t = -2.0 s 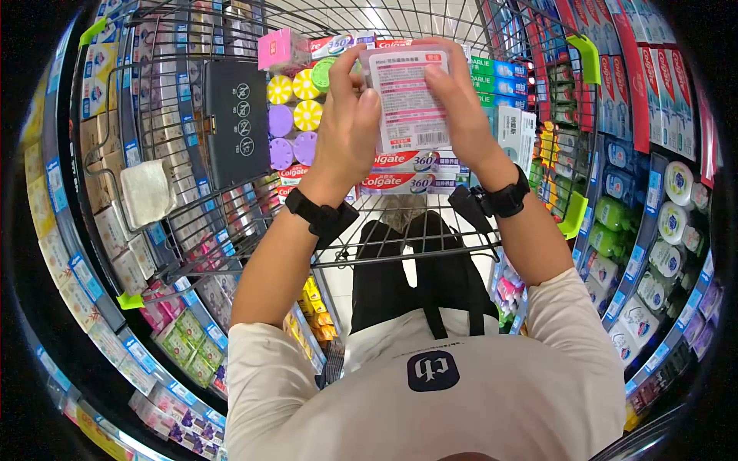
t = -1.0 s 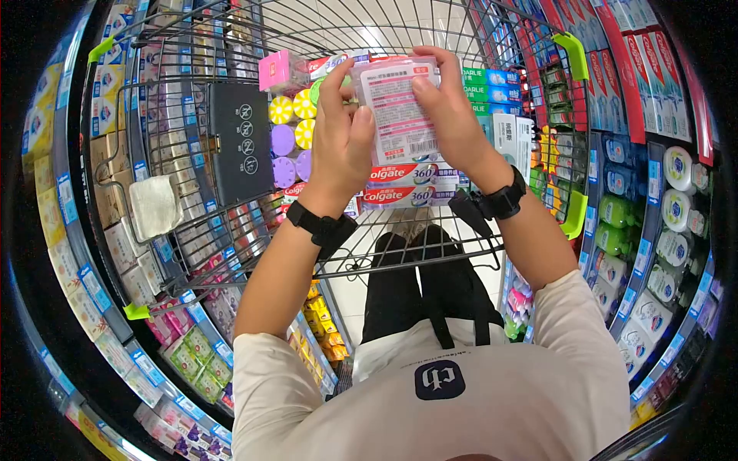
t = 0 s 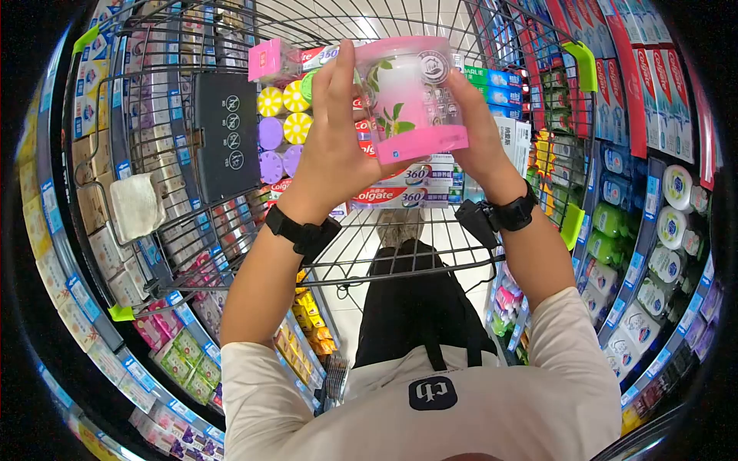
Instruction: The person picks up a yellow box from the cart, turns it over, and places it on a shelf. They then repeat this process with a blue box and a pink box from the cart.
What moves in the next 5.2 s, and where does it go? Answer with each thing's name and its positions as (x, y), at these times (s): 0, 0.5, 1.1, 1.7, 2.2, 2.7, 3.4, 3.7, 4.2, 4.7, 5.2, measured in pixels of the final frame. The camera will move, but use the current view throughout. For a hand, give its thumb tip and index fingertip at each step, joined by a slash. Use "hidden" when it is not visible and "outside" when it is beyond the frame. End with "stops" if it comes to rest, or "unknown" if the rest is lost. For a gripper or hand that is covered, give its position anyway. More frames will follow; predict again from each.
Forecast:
pink air freshener box: (409, 99) (393, 94) (397, 89) (408, 86) (408, 81) (388, 80) (433, 147) (525, 346) (608, 433) hidden hidden
left hand: (413, 157)/(345, 45) (398, 139)/(343, 30) (415, 151)/(342, 40) (411, 147)/(330, 22) (416, 164)/(352, 32) (390, 128)/(330, 21) (440, 255)/(372, 39) (493, 421)/(529, 319) outside/(640, 442) unknown
right hand: (450, 74)/(411, 58) (396, 103)/(439, 45) (437, 82)/(407, 40) (426, 100)/(427, 33) (413, 96)/(455, 31) (398, 139)/(423, 39) (462, 264)/(531, 96) (526, 426)/(610, 327) outside/(630, 445) unknown

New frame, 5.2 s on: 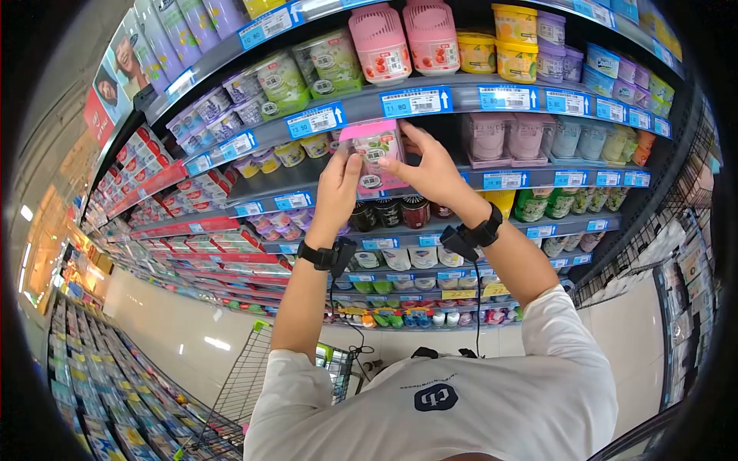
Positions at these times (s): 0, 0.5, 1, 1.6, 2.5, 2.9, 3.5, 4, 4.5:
pink air freshener box: (375, 156) (378, 148) (378, 145) (367, 140) (367, 140) (367, 140) hidden hidden hidden
wire shopping cart: (259, 386) (259, 386) (259, 386) (259, 386) (274, 413) (261, 429) (254, 435) (263, 424) (275, 425)
left hand: (356, 155)/(358, 146) (360, 143)/(356, 141) (369, 156)/(359, 148) (315, 297)/(323, 297) (310, 441)/(308, 443) outside outside (293, 452)/(303, 458) (303, 445)/(313, 449)
right hand: (381, 164)/(395, 122) (380, 155)/(391, 120) (379, 158)/(391, 136) (459, 277)/(455, 276) (416, 338)/(413, 339) (338, 366)/(337, 365) (297, 379)/(303, 377) (282, 359)/(287, 357) (278, 351)/(282, 349)

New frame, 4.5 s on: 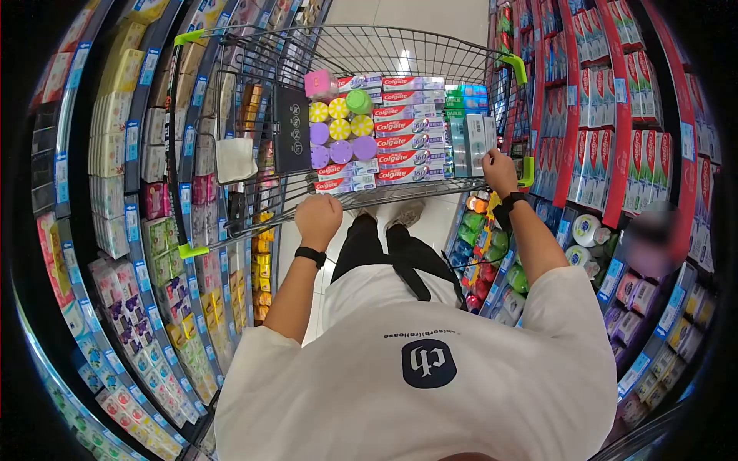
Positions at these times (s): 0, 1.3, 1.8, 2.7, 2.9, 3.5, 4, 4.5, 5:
pink air freshener box: (321, 85) (321, 85) (318, 84) (322, 77) (319, 76) (332, 109) (330, 107) (331, 101) (333, 102)
wire shopping cart: (357, 124) (341, 133) stops
left hand: (332, 198)/(327, 207) (316, 101)/(305, 91) (326, 100)/(308, 86) (322, 89)/(310, 67) (321, 91)/(308, 64) (316, 91)/(315, 82) (298, 85)/(319, 83) (302, 85)/(318, 81) (311, 89)/(319, 82)
right hand: (486, 154)/(488, 157) (360, 98)/(365, 79) (323, 97)/(321, 71) (336, 80)/(323, 61) (336, 87)/(323, 56) (341, 84)/(340, 76) (342, 83)/(342, 75) (347, 76)/(347, 76) (353, 77)/(348, 75)

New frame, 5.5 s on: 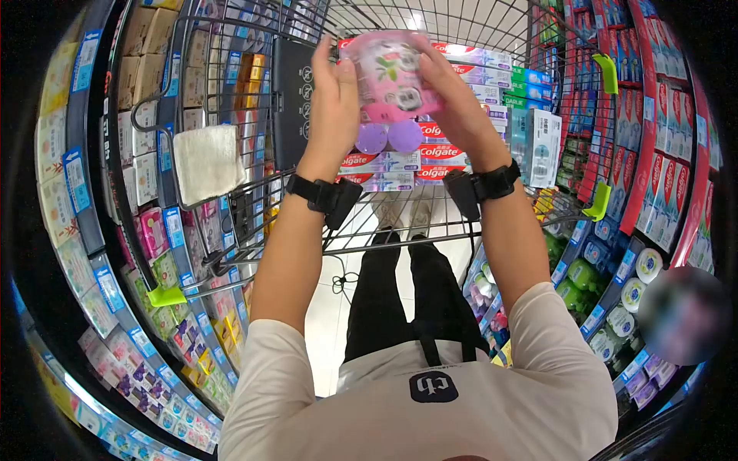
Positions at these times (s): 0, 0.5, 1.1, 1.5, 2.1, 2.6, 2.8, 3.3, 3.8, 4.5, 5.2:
pink air freshener box: (390, 77) (396, 80) (405, 88) (410, 89) (402, 95) (399, 99) (404, 99) (401, 103) (405, 102) (398, 105) (405, 108)
left hand: (353, 58)/(338, 41) (364, 76)/(351, 41) (374, 85)/(360, 51) (369, 81)/(349, 48) (383, 91)/(356, 56) (369, 90)/(346, 61) (355, 89)/(342, 66) (379, 98)/(357, 56) (371, 97)/(349, 59) (371, 113)/(355, 64) (375, 110)/(362, 73)
right hand: (427, 53)/(405, 44) (429, 65)/(422, 38) (442, 72)/(427, 46) (441, 70)/(425, 47) (445, 75)/(423, 50) (446, 79)/(429, 57) (446, 89)/(412, 75) (451, 87)/(423, 65) (410, 107)/(434, 63) (442, 123)/(437, 65) (450, 114)/(435, 69)

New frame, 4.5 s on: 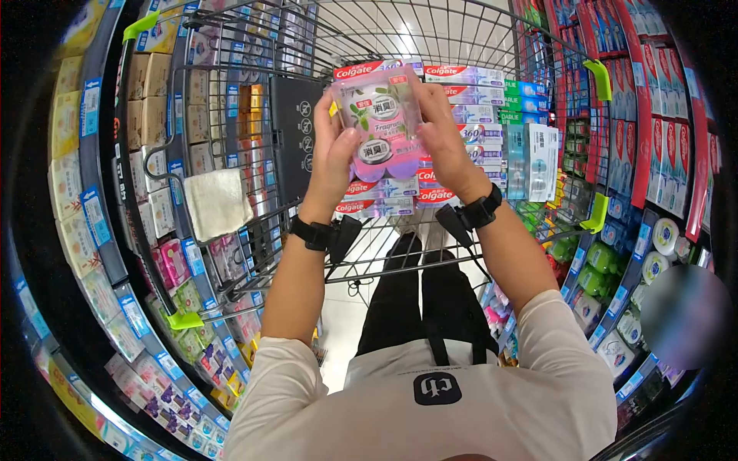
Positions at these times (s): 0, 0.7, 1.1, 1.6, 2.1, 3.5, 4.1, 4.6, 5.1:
pink air freshener box: (381, 118) (389, 119) (387, 121) (385, 121) (391, 113) (391, 108) (395, 139) (474, 207) (611, 402)
left hand: (357, 129)/(338, 85) (360, 126)/(347, 93) (361, 126)/(346, 91) (372, 131)/(345, 90) (400, 143)/(333, 83) (381, 130)/(342, 76) (374, 131)/(367, 90) (461, 206)/(431, 127) (594, 426)/(651, 377)
right hand: (421, 127)/(410, 73) (430, 117)/(412, 77) (427, 114)/(407, 91) (423, 119)/(408, 78) (404, 124)/(431, 59) (416, 112)/(423, 68) (443, 103)/(405, 103) (521, 225)/(512, 167) (588, 429)/(634, 392)

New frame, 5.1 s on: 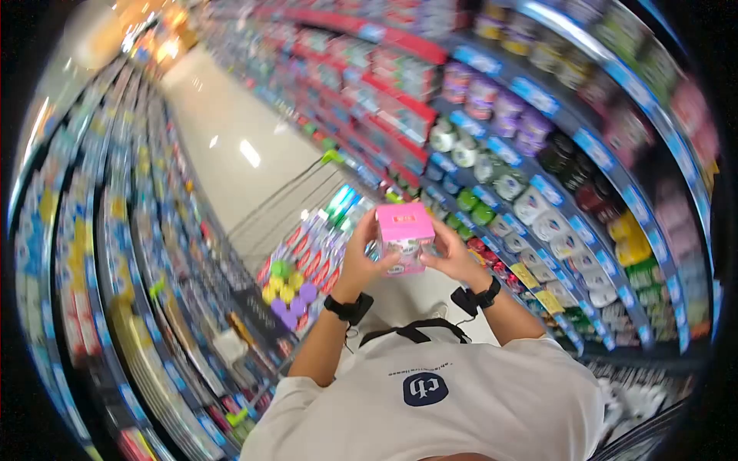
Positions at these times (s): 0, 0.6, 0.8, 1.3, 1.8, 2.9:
pink air freshener box: (405, 236) (589, 216) (615, 181) (595, 103) (595, 95) (603, 110)
left hand: (398, 254)/(375, 206) (586, 236)/(578, 181) (612, 202)/(600, 157) (588, 113)/(580, 93) (592, 101)/(586, 78) (603, 116)/(589, 86)
right hand: (419, 258)/(420, 211) (590, 249)/(617, 209) (615, 221)/(645, 187) (602, 138)/(625, 117) (603, 115)/(619, 103) (631, 144)/(656, 143)

